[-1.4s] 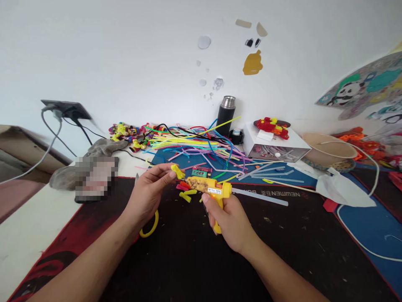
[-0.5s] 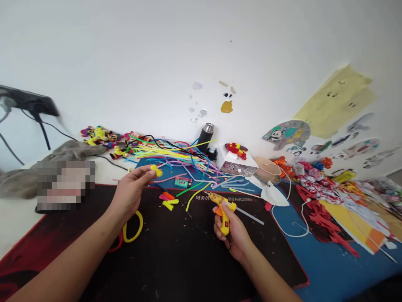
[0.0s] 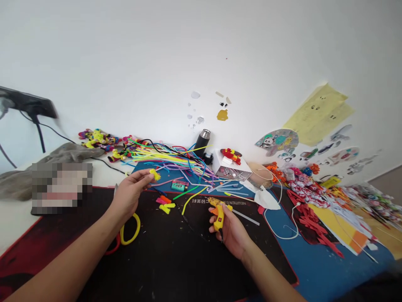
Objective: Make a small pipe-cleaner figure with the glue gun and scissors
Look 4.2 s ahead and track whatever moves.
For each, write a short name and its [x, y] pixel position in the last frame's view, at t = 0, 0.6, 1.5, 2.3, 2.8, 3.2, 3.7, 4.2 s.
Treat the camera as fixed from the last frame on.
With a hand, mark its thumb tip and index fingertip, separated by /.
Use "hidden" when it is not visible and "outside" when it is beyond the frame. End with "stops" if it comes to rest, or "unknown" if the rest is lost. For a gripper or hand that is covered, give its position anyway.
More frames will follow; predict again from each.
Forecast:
yellow pipe-cleaner figure: [155, 174] [157, 176] [161, 178] [175, 191] [176, 193] stops
short yellow pipe-cleaner piece: [170, 206] [170, 206] [167, 196] [178, 192] stops
left hand: [156, 174]/[153, 173] [159, 174]/[155, 174] [164, 177]/[160, 176] [179, 192]/[175, 190] [181, 193]/[178, 192] stops
right hand: [222, 202]/[209, 209] [207, 216]/[208, 227] [168, 198]/[168, 199] [179, 193]/[180, 196] [178, 194]/[180, 197] [177, 195]/[180, 198] stops

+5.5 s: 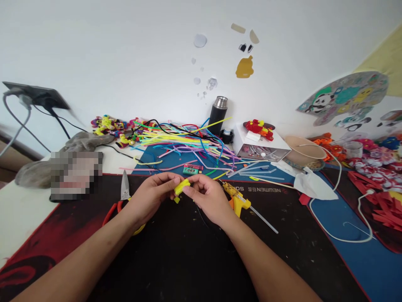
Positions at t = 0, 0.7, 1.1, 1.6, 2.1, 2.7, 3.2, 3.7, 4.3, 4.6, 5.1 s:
yellow pipe-cleaner figure: [182, 187] [185, 181] [187, 182] hidden hidden [182, 188] [181, 189] [179, 178] [182, 179] stops
left hand: [185, 179]/[183, 181] [190, 184]/[184, 183] [189, 184]/[184, 187] [190, 186]/[183, 189] [190, 186]/[186, 188] [183, 177]/[185, 185] [185, 183]/[185, 179] [180, 178]/[182, 168] [181, 180]/[180, 171] [184, 181]/[180, 175] [182, 178]/[182, 174]
right hand: [181, 188]/[184, 184] [183, 184]/[187, 183] [185, 183]/[187, 187] [185, 184]/[188, 190] [185, 182]/[191, 189] [185, 182]/[190, 189] [184, 185]/[183, 184] [189, 176]/[188, 179] [182, 182]/[183, 183] [182, 183]/[185, 186] [180, 186]/[184, 187]

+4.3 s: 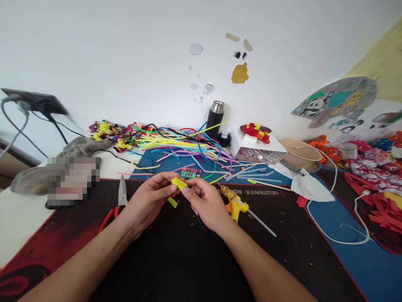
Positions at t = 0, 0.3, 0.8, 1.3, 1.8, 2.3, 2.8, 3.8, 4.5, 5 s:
left hand: [179, 185]/[177, 175] [181, 186]/[178, 179] [179, 182]/[179, 178] [179, 184]/[180, 177] [184, 187]/[183, 181] [180, 183]/[180, 179] [177, 187]/[178, 181] [179, 182]/[177, 183] [182, 186]/[182, 181] [181, 183]/[183, 181]

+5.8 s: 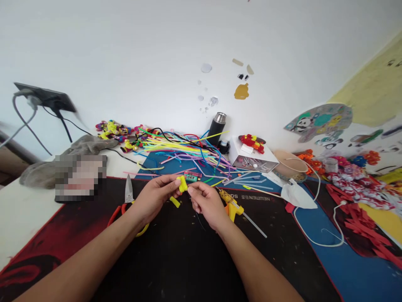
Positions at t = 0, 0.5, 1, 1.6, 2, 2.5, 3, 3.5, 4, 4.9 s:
yellow hot glue gun: [232, 206] [228, 210] [230, 209] [228, 207] [227, 205] [220, 193] [201, 177] [196, 171] [199, 175] [201, 177]
yellow pipe-cleaner figure: [182, 184] [179, 182] [180, 185] [185, 191] [185, 192] [192, 208] [189, 200] [186, 197] [191, 201] [194, 208]
left hand: [184, 182]/[183, 182] [179, 177]/[181, 178] [183, 181]/[182, 183] [188, 187]/[188, 190] [189, 189]/[189, 191] [197, 204]/[198, 204] [190, 194]/[194, 193] [187, 192]/[192, 193] [192, 199]/[196, 199] [198, 208]/[203, 209]
right hand: [187, 187]/[186, 191] [220, 202]/[222, 212] [228, 214]/[233, 215] [227, 215]/[232, 215] [225, 214]/[231, 213] [220, 202]/[226, 207] [198, 186]/[206, 189] [192, 177]/[191, 177] [196, 185]/[197, 186] [196, 184]/[198, 189]

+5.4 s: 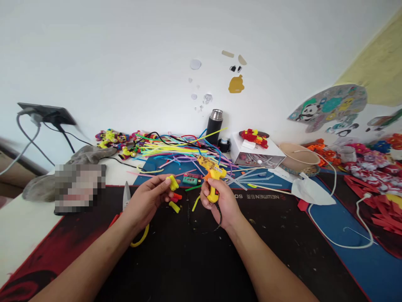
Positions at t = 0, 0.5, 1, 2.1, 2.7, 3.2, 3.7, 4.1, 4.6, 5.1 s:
yellow hot glue gun: [214, 174] [207, 176] [203, 179] [202, 182] [203, 182] [202, 182] [202, 183] [203, 182] [201, 184] [200, 184]
yellow pipe-cleaner figure: [173, 183] [169, 178] [169, 178] [169, 179] [170, 179] [170, 179] [168, 178] [169, 178] [166, 177] [165, 176]
left hand: [176, 180]/[176, 180] [173, 180]/[170, 176] [172, 178]/[170, 178] [173, 178]/[167, 179] [173, 179]/[166, 179] [173, 179]/[166, 179] [172, 178]/[166, 178] stops
right hand: [207, 178]/[209, 186] [202, 180]/[195, 182] [199, 181]/[191, 192] [194, 184]/[192, 202] [194, 184]/[193, 203] [194, 184]/[196, 208] [193, 185]/[196, 209] [194, 184]/[197, 207] [192, 186]/[196, 211] [191, 187]/[195, 211]

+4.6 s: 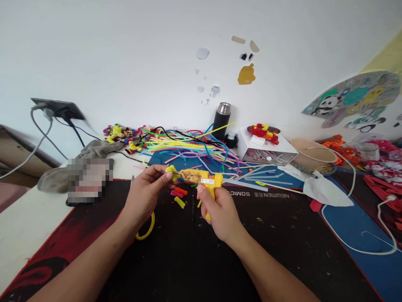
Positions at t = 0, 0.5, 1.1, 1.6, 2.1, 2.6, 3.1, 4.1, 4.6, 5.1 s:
left hand: [177, 172]/[169, 172] [175, 172]/[169, 172] [173, 171]/[167, 170] [171, 171]/[165, 170] [169, 169]/[164, 168] [169, 169]/[163, 169] [171, 171]/[165, 170] [169, 169]/[164, 168] [168, 168]/[163, 167] [172, 170]/[169, 168]
right hand: [198, 182]/[201, 207] [197, 183]/[200, 207] [197, 183]/[202, 207] [197, 183]/[202, 207] [197, 184]/[202, 208] [197, 182]/[203, 206] [198, 182]/[203, 207] [196, 184]/[201, 207] [197, 181]/[196, 198] [200, 180]/[196, 196]

